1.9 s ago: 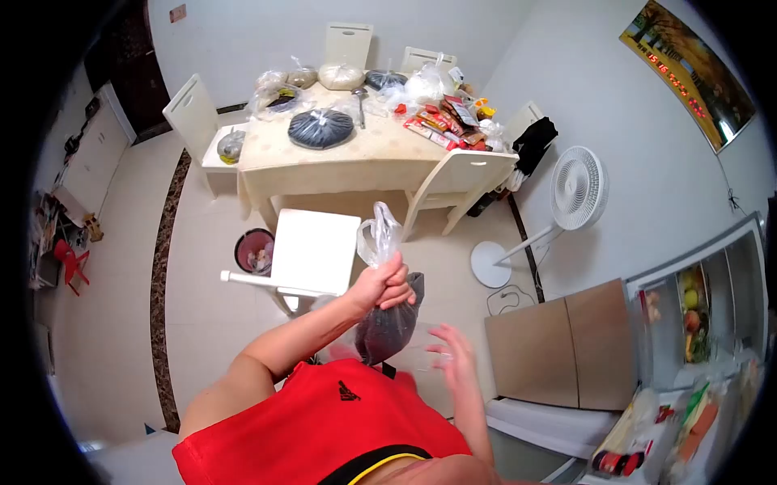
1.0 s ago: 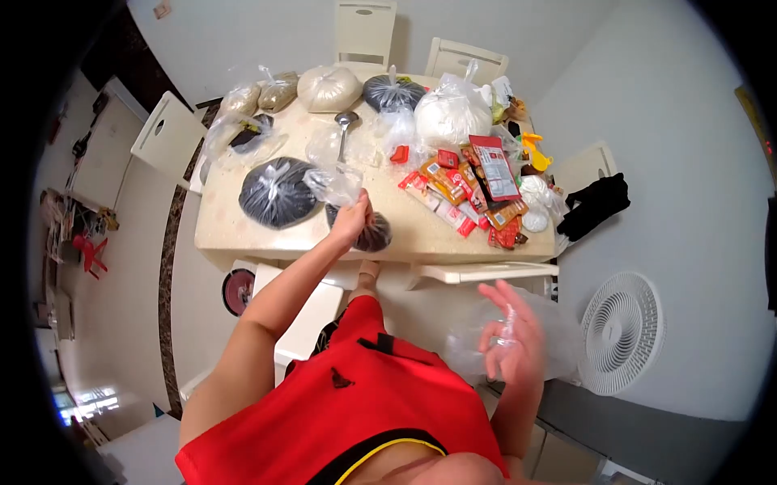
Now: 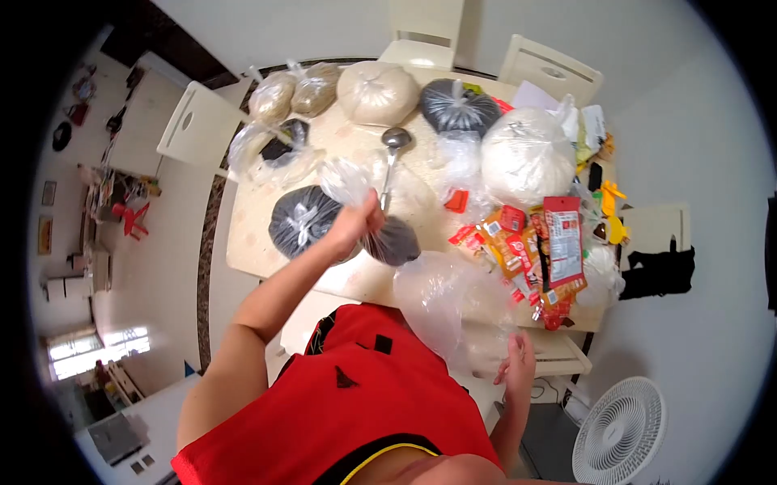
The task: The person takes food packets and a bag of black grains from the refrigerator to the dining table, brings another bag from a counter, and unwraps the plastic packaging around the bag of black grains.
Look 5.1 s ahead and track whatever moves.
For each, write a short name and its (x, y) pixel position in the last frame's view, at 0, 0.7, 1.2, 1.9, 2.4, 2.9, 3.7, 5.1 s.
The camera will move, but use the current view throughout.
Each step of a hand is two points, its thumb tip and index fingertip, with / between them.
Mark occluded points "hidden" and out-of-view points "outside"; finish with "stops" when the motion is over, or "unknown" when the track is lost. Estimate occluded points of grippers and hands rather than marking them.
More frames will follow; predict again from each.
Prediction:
small bag of black grains: (388, 238) (323, 130) (323, 141) stops
empty clear plastic bag: (452, 309) (351, 255) (344, 208) (269, 273) (239, 310) (225, 277) (259, 239) (256, 222)
large bag of black grains: (303, 221) (303, 221) (303, 221) (303, 221) (303, 221) (306, 230) (301, 237) (302, 224)
left hand: (371, 189)/(373, 216) (311, 104)/(320, 114) (328, 242)/(338, 230) (248, 273)/(240, 264) (239, 305)/(247, 296) (224, 278)/(226, 260) (279, 229)/(277, 223) (255, 197)/(258, 189)
right hand: (510, 342)/(519, 332) (414, 263)/(431, 236) (382, 239)/(405, 201) (321, 302)/(324, 290) (242, 317)/(236, 306) (297, 218)/(298, 201) (293, 239)/(302, 216) (297, 203)/(292, 193)

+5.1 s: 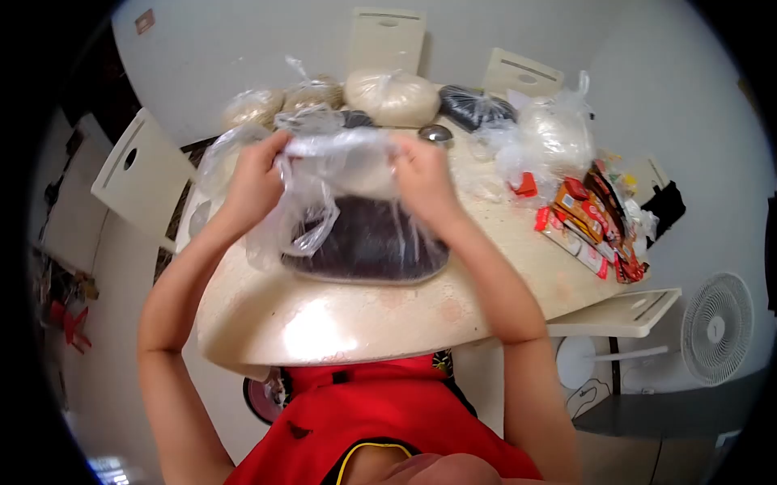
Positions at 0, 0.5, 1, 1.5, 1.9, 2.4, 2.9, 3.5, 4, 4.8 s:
empty clear plastic bag: (289, 221) (248, 230) (215, 258) (259, 301) (216, 342) (229, 334) (237, 353) (242, 356) (248, 358) (223, 330)
large bag of black grains: (364, 230) (341, 226) (342, 239) (355, 243) (339, 244) (333, 246) (337, 260) (339, 262) (344, 260) (323, 246)
left hand: (296, 160)/(302, 148) (253, 155)/(260, 164) (220, 201)/(224, 183) (299, 268)/(313, 238) (226, 306)/(200, 232) (236, 308)/(182, 213) (251, 334)/(177, 253) (258, 339)/(179, 256) (261, 340)/(195, 250) (255, 322)/(196, 224)
right hand: (396, 158)/(382, 145) (430, 147)/(410, 137) (471, 165)/(438, 182) (489, 187)/(450, 180) (472, 223)/(459, 187) (503, 257)/(542, 158) (510, 308)/(525, 196) (501, 308)/(519, 215) (457, 257)/(490, 194) (414, 177)/(400, 170)

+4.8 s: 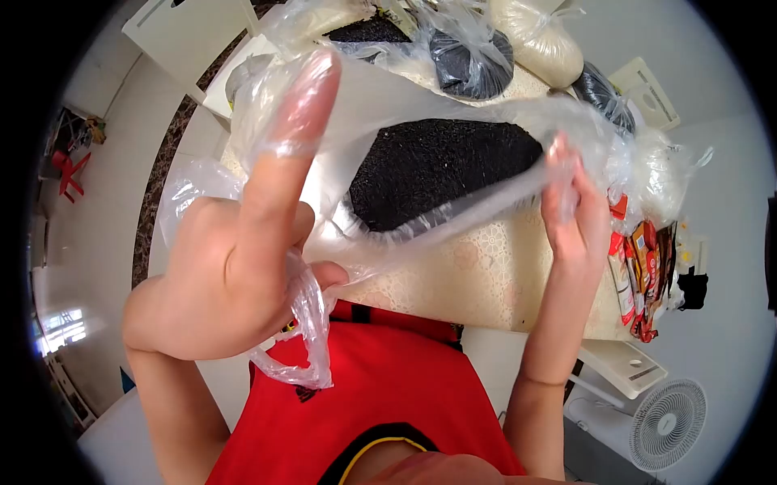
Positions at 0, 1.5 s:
empty clear plastic bag: (291, 315) (321, 302)
large bag of black grains: (431, 173) (476, 176)
left hand: (334, 283)/(291, 79) (333, 261)/(379, 162)
right hand: (584, 165)/(570, 144) (590, 241)/(587, 222)

